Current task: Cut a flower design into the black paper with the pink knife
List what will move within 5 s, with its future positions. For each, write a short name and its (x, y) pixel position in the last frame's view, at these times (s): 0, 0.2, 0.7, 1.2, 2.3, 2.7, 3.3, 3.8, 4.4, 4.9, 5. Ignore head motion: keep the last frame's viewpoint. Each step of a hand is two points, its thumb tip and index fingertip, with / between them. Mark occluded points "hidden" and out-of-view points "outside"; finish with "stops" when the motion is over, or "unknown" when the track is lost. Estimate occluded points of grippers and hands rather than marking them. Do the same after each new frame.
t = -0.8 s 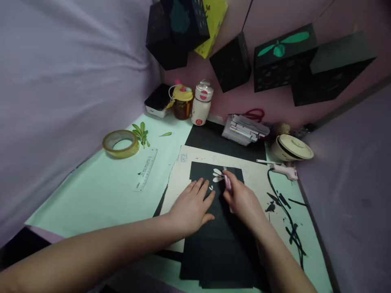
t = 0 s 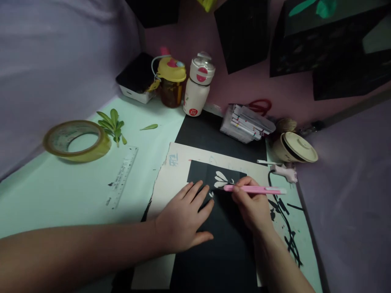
pink craft knife: (253, 190) (251, 195) (252, 201) (248, 200) stops
left hand: (214, 238)/(215, 202) (213, 235)/(214, 202) (213, 233)/(214, 202) (212, 233)/(214, 201) (212, 230)/(214, 201) stops
right hand: (234, 185)/(238, 188) (232, 188)/(232, 188) (229, 196)/(230, 200) (225, 197)/(227, 200) (225, 194)/(228, 197) (225, 193)/(228, 197) (225, 195)/(228, 199) stops

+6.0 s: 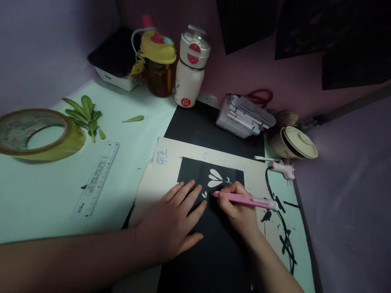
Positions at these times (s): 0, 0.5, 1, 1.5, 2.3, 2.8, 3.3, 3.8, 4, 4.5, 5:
pink craft knife: (245, 199) (244, 198) (245, 195) (245, 199) (254, 207) (243, 218) (243, 218) (248, 216) (245, 214) (245, 217) (243, 217)
black paper with flower cutouts: (208, 232) (208, 232) (208, 232) (208, 232) (217, 229) (218, 224) stops
right hand: (219, 192)/(222, 197) (219, 190)/(222, 197) (220, 190)/(217, 191) (219, 192)/(218, 194) (233, 198)/(229, 192) (220, 202)/(219, 198) (220, 203)/(218, 199) (226, 201)/(224, 198) (225, 202)/(223, 199) (227, 207)/(221, 203) (225, 208)/(220, 204)

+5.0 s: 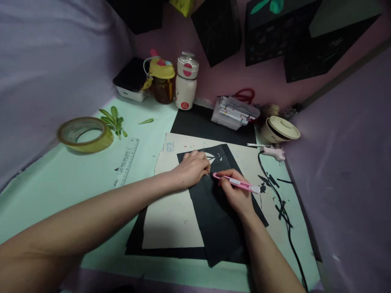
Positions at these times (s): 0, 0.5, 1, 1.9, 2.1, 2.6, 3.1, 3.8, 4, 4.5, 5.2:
pink craft knife: (236, 182) (237, 182) (232, 193) (224, 197) (222, 199) stops
right hand: (222, 178)/(218, 176) (223, 177)/(219, 176) (219, 184)/(215, 181) (214, 185)/(210, 182) (214, 186)/(210, 185) (214, 186)/(210, 189) stops

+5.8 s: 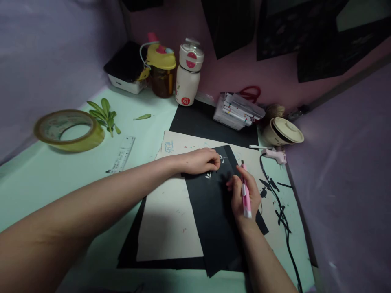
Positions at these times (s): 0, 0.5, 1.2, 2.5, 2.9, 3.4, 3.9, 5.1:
pink craft knife: (245, 191) (272, 188) (305, 198) (275, 195) (253, 185) (255, 184) (249, 188) (246, 187)
black paper with flower cutouts: (219, 202) (223, 202) (202, 209) (191, 203) (190, 195) (197, 187) (197, 183) (197, 183)
left hand: (216, 168)/(216, 170) (215, 164)/(217, 159) (195, 194)/(219, 167) (208, 199)/(223, 166) (209, 192)/(215, 159) (217, 190)/(225, 165) (215, 203)/(220, 168) (209, 181)/(214, 172)
right hand: (234, 178)/(236, 169) (261, 173)/(269, 172) (290, 176)/(285, 168) (248, 182)/(245, 176) (230, 173)/(227, 172) (233, 173)/(233, 175) (229, 175)/(231, 177) (225, 174)/(227, 179)

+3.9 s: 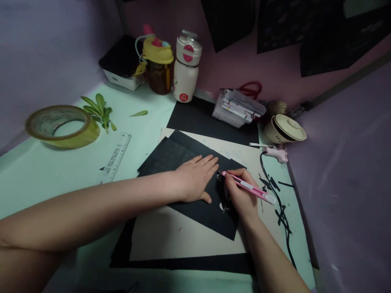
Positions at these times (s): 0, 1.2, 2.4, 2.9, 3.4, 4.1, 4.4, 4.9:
pink craft knife: (247, 186) (244, 186) (242, 189) (240, 192) (235, 197) (234, 202) (235, 203) (235, 204)
left hand: (212, 202)/(218, 166) (206, 180)/(212, 170) (206, 181)/(212, 171) (206, 180)/(211, 171) (209, 183)/(211, 171) stops
right hand: (227, 173)/(229, 175) (223, 172)/(225, 177) (222, 174)/(223, 178) (221, 175)/(222, 178) (219, 179)/(220, 182) (219, 181)/(220, 188) (220, 182)/(221, 190) (221, 183)/(221, 192)

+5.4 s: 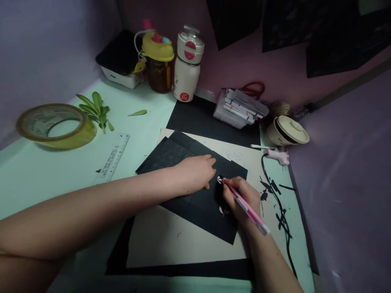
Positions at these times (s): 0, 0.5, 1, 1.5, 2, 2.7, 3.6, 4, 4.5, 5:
pink craft knife: (245, 206) (245, 194) (243, 196) (242, 199) (243, 196) (239, 206) stops

